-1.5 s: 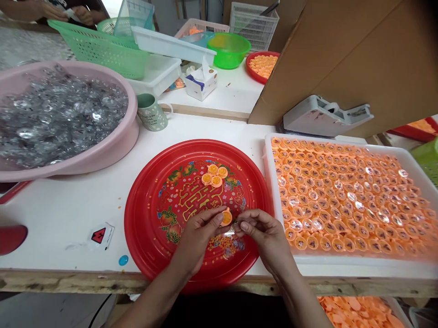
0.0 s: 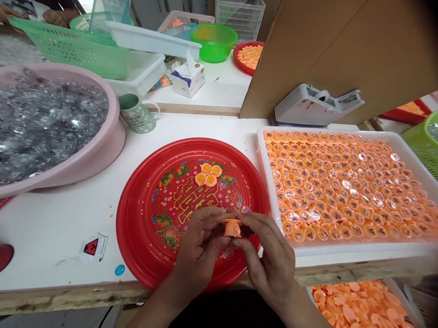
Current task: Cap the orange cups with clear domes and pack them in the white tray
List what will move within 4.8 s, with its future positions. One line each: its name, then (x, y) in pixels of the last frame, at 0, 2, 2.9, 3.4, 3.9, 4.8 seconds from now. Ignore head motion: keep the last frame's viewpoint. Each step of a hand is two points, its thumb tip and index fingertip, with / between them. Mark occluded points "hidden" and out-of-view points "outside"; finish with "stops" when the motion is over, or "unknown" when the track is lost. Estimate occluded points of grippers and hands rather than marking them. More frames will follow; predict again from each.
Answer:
orange cup: (201, 179) (192, 181) (200, 223) (204, 219) (215, 225) (208, 221)
clear plastic dome: hidden hidden hidden hidden (224, 224) (219, 232)
left hand: (227, 234)/(232, 219) (200, 180)/(195, 177) (200, 231)/(203, 216) (206, 227)/(205, 212) (221, 232)/(219, 220) (212, 227)/(212, 214)
right hand: (243, 237)/(239, 219) (401, 131)/(396, 127) (227, 226)/(220, 222) (229, 219)/(222, 219) (228, 217)/(223, 213) (228, 226)/(231, 221)

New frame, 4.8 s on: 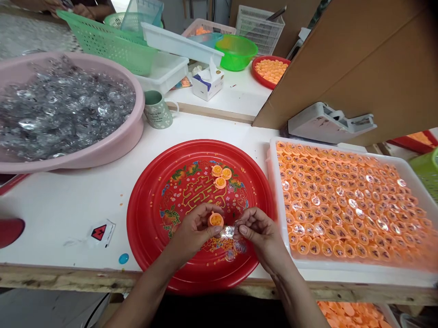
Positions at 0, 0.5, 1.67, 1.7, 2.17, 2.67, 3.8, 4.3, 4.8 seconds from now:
orange cup: (216, 220) (219, 221) (232, 225) (232, 226) (235, 225) (234, 229) (241, 202) hidden hidden
clear plastic dome: (229, 231) (230, 230) (233, 232) (233, 232) (236, 231) (234, 233) (241, 206) hidden hidden
left hand: (222, 226)/(223, 214) (225, 228)/(227, 214) (230, 232)/(243, 215) (230, 232)/(243, 215) (232, 233)/(242, 213) (234, 229)/(244, 224) unknown
right hand: (239, 227)/(242, 222) (237, 228)/(237, 221) (243, 234)/(239, 235) (244, 235)/(239, 236) (246, 233)/(241, 235) (243, 232)/(241, 236) (244, 214)/(241, 204) unknown

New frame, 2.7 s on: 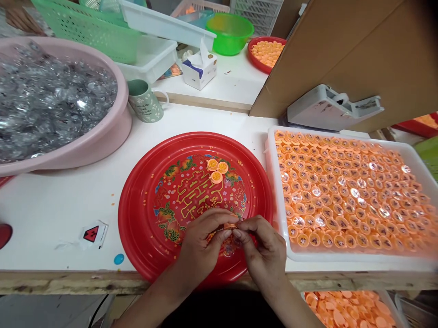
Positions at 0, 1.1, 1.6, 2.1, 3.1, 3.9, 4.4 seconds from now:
orange cup: (229, 227) (237, 197) hidden hidden hidden hidden hidden
orange cup: (216, 177) (216, 177) (218, 174) (220, 171) (208, 222) (227, 230) (230, 229)
clear plastic dome: (230, 231) (237, 202) hidden hidden hidden hidden hidden
right hand: (240, 229)/(237, 233) (241, 210)/(237, 200) unknown

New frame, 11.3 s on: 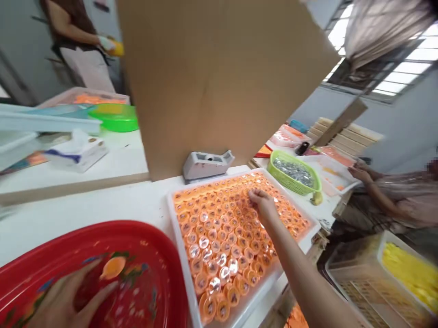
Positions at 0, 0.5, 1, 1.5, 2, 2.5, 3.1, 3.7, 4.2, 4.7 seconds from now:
orange cup: (114, 267) (112, 277) (110, 289) outside outside outside outside outside outside outside

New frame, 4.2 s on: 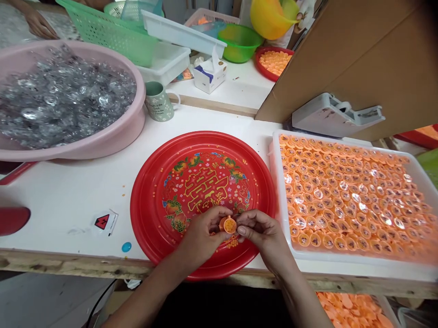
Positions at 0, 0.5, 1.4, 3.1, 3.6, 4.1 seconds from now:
orange cup: (229, 225) (235, 223) (238, 228) hidden hidden hidden
left hand: (232, 230)/(233, 216) (235, 233)/(242, 211) (236, 229)/(249, 221) unknown
right hand: (237, 228)/(239, 223) (240, 227)/(242, 226) (250, 231)/(242, 235) (419, 153)/(419, 156) unknown

